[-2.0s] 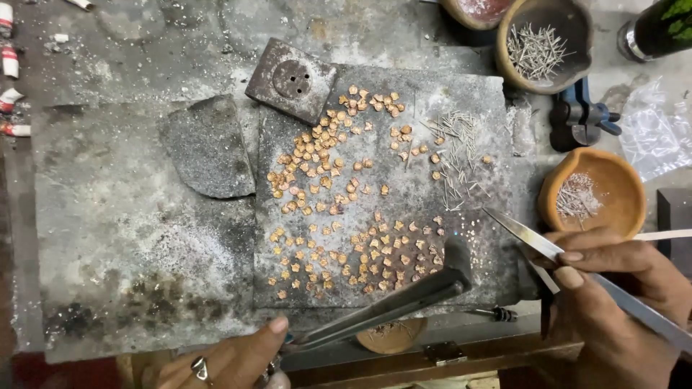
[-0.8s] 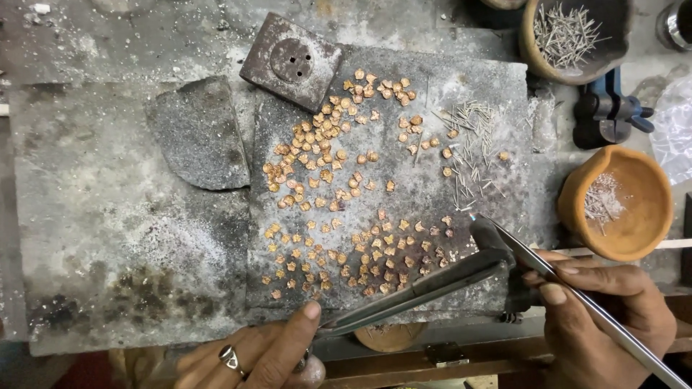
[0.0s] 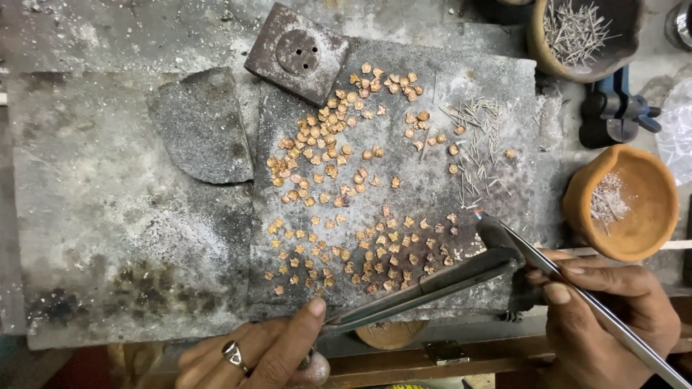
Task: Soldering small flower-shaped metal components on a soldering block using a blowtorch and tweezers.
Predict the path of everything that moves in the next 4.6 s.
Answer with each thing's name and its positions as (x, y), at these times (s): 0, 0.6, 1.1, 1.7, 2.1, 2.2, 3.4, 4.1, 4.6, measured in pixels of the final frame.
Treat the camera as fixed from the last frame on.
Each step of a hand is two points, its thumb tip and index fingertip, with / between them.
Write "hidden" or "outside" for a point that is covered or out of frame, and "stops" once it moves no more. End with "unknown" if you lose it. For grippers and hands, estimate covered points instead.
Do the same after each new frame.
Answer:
metal blowtorch: (414, 297) (394, 319) outside outside outside outside outside (193, 297) (359, 299)
long steel tweezers: (584, 297) (593, 318) (536, 355) (539, 362) (539, 361) (539, 362) (542, 365) (559, 374) (616, 244)
left hand: (309, 327)/(315, 298) (287, 362)/(282, 326) outside outside outside outside outside (142, 351)/(179, 375) (236, 363)/(237, 328)
right hand: (551, 284)/(574, 278) (566, 308)/(587, 306) (517, 354)/(533, 346) (504, 358)/(517, 344) (501, 358)/(517, 343) (505, 361)/(516, 345) (501, 359)/(510, 342) (524, 380)/(543, 353) (594, 256)/(592, 228)

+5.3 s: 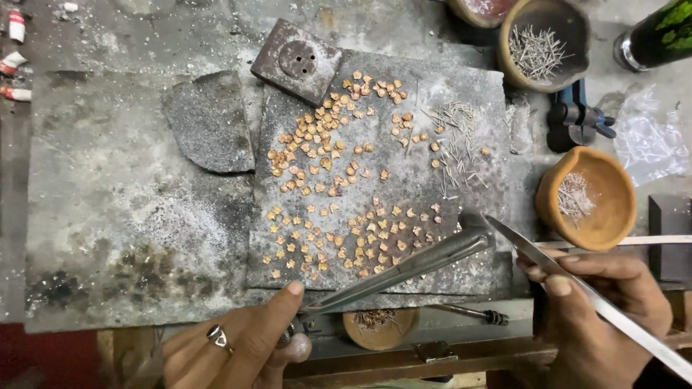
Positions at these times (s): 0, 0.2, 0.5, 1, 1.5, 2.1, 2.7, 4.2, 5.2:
metal blowtorch: (391, 278) (398, 273) (398, 273) (404, 270) (405, 270) (310, 356) (341, 346) (348, 338) (348, 334)
long steel tweezers: (589, 295) (585, 294) (578, 289) (572, 283) (573, 282) (532, 313) (516, 316) (512, 314) (520, 319)
left hand: (295, 315)/(293, 285) (311, 310)/(304, 279) (311, 306)/(309, 278) (306, 304)/(312, 275) (311, 307)/(311, 273) outside/(196, 364) (229, 375)/(232, 346) (242, 369)/(244, 338) (235, 361)/(243, 339)
right hand: (555, 268)/(571, 264) (541, 269)/(556, 267) (539, 268)/(556, 267) (536, 267)/(554, 261) (540, 262)/(558, 261) (530, 329)/(540, 310) (509, 326)/(514, 311) (501, 314)/(510, 309) (506, 316)/(512, 311)

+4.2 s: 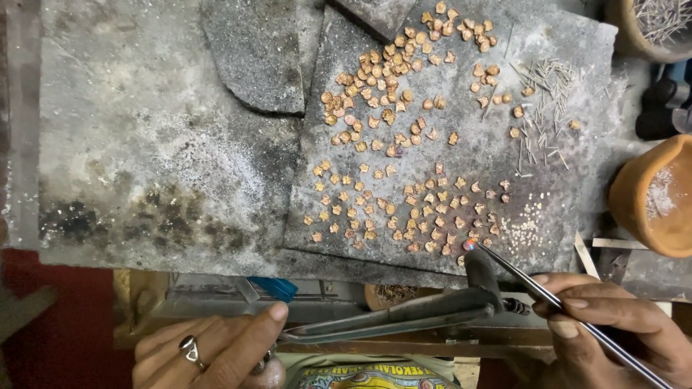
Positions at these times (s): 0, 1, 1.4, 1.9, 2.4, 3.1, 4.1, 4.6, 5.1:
metal blowtorch: (389, 319) (390, 314) (390, 315) (348, 300) (332, 291) (393, 271) (432, 278) (409, 287) (429, 292)
long steel tweezers: (573, 317) (580, 322) (581, 324) (577, 323) (588, 324) (663, 245) (637, 311) (632, 300) (616, 302)
left hand: (271, 335)/(277, 304) (263, 326)/(277, 306) (266, 327)/(277, 305) (228, 335)/(235, 297) (218, 340)/(226, 295) (277, 326)/(275, 265) (318, 308)/(325, 270) (298, 335)/(301, 273) (317, 315)/(327, 276)
right hand: (560, 314)/(569, 310) (563, 317)/(572, 313) (559, 316)/(568, 312) (557, 318)/(568, 313) (554, 322)/(573, 305) (622, 235)/(660, 231) (589, 291)/(607, 285) (602, 278)/(616, 281) (588, 293)/(604, 292)

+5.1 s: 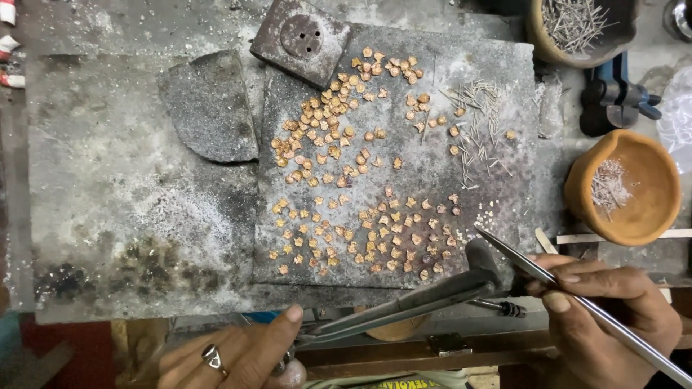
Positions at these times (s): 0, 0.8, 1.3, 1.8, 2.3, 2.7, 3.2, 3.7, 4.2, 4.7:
metal blowtorch: (395, 309) (399, 303) (386, 302) (336, 325) (333, 330) (332, 330) (342, 329) (341, 325) stops
long steel tweezers: (578, 298) (579, 302) (581, 302) (529, 313) (520, 318) (531, 312) (527, 308) (524, 309) (526, 313) (530, 315)
left hand: (292, 343)/(294, 305) (298, 332)/(296, 298) (283, 338)/(282, 303) (233, 372)/(230, 330) (234, 381)/(227, 336) (232, 378)/(225, 338) (238, 362)/(237, 335) (242, 360)/(237, 333) (250, 355)/(242, 330) (242, 366)/(232, 331)
right hand: (551, 292)/(568, 289) (554, 294)/(574, 292) (554, 293)/(572, 290) (525, 327)/(540, 315) (506, 315)/(513, 307) (515, 320)/(527, 307) (516, 317)/(527, 304) (511, 317)/(522, 303) (507, 316)/(521, 306) (506, 314)/(520, 302)

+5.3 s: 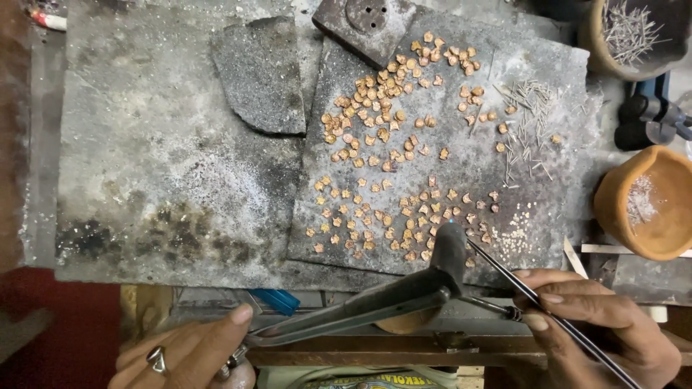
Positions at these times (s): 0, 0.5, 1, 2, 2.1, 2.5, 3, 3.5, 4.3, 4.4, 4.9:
metal blowtorch: (355, 308) (336, 305) (362, 294) (463, 272) (465, 269) (464, 264) (470, 261) (468, 263) (355, 343) (361, 342) (369, 342)
long steel tweezers: (554, 316) (628, 292) (624, 244) (627, 292) (628, 291) (621, 286) (619, 284) (616, 283) (538, 323) stops
left hand: (234, 349)/(237, 306) (259, 383)/(242, 299) (278, 362)/(270, 287) (370, 305)/(364, 265) (381, 317)/(367, 263) (372, 298)/(366, 260) (375, 299)/(372, 256) (372, 292)/(372, 258) outside/(240, 338) outside/(249, 339) (249, 373)/(259, 339)
right hand: (532, 313)/(547, 302) (611, 293)/(634, 281) (606, 245)/(628, 235) (604, 274)/(627, 279) (601, 273)/(623, 278) (592, 270)/(616, 273) (597, 266)/(619, 272) (596, 272)/(616, 271) (530, 336)/(544, 322) stops

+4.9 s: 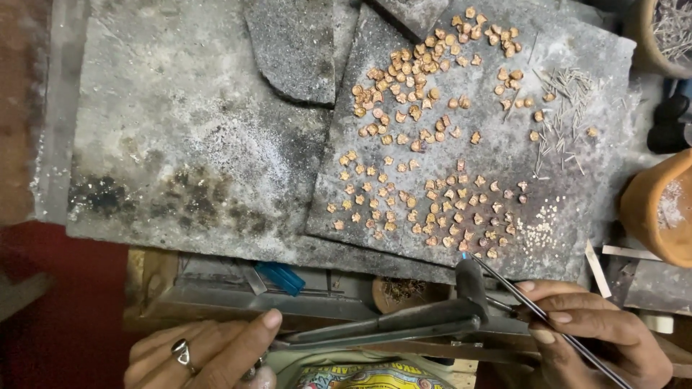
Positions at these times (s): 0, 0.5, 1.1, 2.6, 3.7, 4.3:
metal blowtorch: (384, 325) (386, 324) (385, 324) (371, 324) (368, 263) (379, 270)
long steel tweezers: (551, 322) (552, 322) (554, 323) (550, 326) (685, 256) outside
left hand: (259, 347)/(272, 314) (262, 341)/(274, 312) (264, 343)/(274, 314) (232, 331)/(255, 308) (265, 316)/(267, 241) (275, 339)/(273, 257)
right hand: (540, 333)/(557, 322) (540, 333)/(559, 323) (538, 331)/(557, 320) (537, 333)/(554, 321) (635, 228)/(668, 226) (623, 124)/(663, 140)

